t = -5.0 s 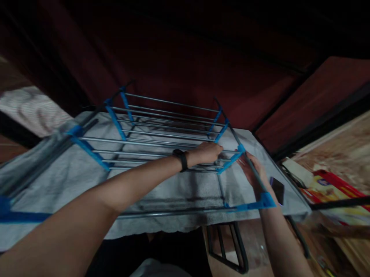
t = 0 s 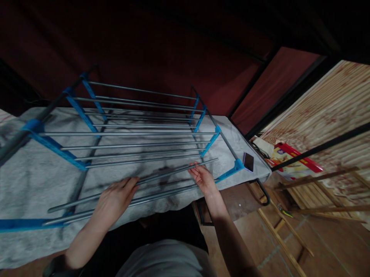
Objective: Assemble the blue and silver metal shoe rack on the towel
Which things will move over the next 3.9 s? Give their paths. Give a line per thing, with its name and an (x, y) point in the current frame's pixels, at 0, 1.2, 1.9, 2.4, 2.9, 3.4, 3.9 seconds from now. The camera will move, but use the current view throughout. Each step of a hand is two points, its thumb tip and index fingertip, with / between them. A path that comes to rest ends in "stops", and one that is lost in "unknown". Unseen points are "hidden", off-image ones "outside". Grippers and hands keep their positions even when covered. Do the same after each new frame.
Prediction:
silver metal rod: (151, 178) (187, 147) (141, 164) (149, 176) (138, 174) (148, 173) (151, 174)
left hand: (137, 187)/(139, 182) (145, 174)/(145, 167) (143, 189)/(152, 182) (141, 182)/(151, 173) (132, 180)/(134, 176) (137, 181)/(138, 175) (131, 182)/(133, 177)
right hand: (196, 167)/(198, 166) (168, 158)/(166, 153) (164, 166)/(153, 159) (162, 177)/(153, 172) (194, 165)/(194, 156) (203, 161)/(204, 160) (206, 160)/(209, 164)

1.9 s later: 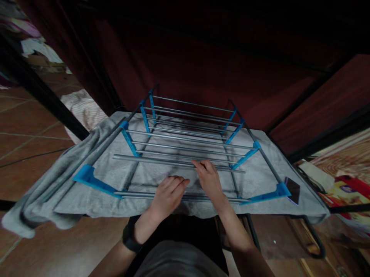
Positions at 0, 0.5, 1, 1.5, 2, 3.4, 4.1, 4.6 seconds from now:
silver metal rod: (182, 164) (185, 175) (176, 172) (184, 173) (186, 174) (193, 176) (189, 179) (187, 177)
left hand: (182, 186)/(190, 181) (178, 179)/(187, 174) (172, 175)/(173, 172) (175, 178)/(175, 173) (170, 177)/(171, 174) (163, 177)/(168, 174) (165, 180)/(167, 180) (173, 180)/(176, 179)
right hand: (200, 170)/(192, 162) (195, 179)/(188, 173) (226, 176)/(226, 167) (237, 174)/(238, 173) (240, 173)/(242, 179) unknown

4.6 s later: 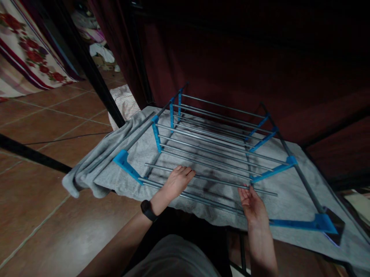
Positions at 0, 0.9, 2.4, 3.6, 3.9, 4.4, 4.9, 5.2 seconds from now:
silver metal rod: (203, 178) (201, 171) (209, 173) (195, 156) (179, 139) (290, 116) (209, 164) (197, 169)
left hand: (190, 177)/(193, 178) (189, 171)/(190, 169) (169, 163)/(171, 163) (170, 157)/(163, 141) (211, 173)/(209, 159) (214, 161)/(218, 155) (195, 166)/(200, 162) (189, 170)/(196, 167)
right hand: (249, 187)/(251, 188) (247, 188)/(250, 188) (272, 189)/(270, 194) (246, 181)/(248, 181) (228, 174)/(229, 173) (218, 174)/(213, 173) (244, 178)/(245, 173) (244, 182)/(244, 179)

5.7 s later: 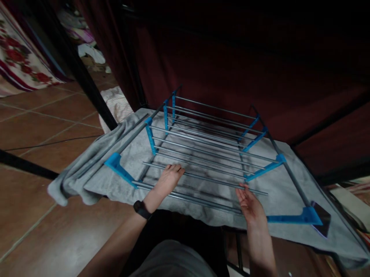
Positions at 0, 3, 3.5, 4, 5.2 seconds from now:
left hand: (179, 175)/(183, 175) (170, 175)/(172, 173) (168, 178)/(169, 179) (176, 184)/(174, 177) (173, 178)/(176, 178)

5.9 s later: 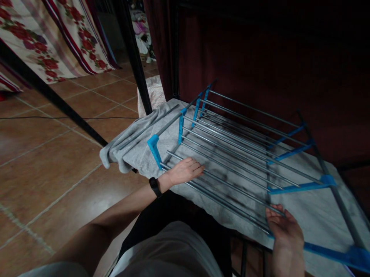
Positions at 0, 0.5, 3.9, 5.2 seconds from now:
silver metal rod: (215, 178) (212, 175) (243, 173) (213, 155)
right hand: (280, 213)/(282, 209) (282, 211)/(284, 208) (250, 177)/(248, 173) (231, 171)/(224, 158)

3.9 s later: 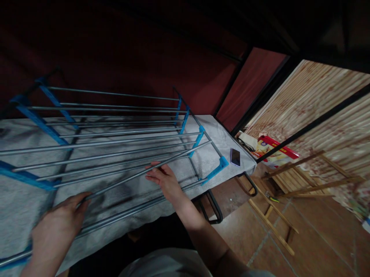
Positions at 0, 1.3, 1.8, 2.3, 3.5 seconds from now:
silver metal rod: (147, 170) (99, 179) (124, 188) (119, 188) (139, 189)
right hand: (153, 169)/(153, 165) (136, 177)/(119, 171) (140, 186)/(127, 184) (184, 167)/(186, 158) (198, 164)/(199, 166)

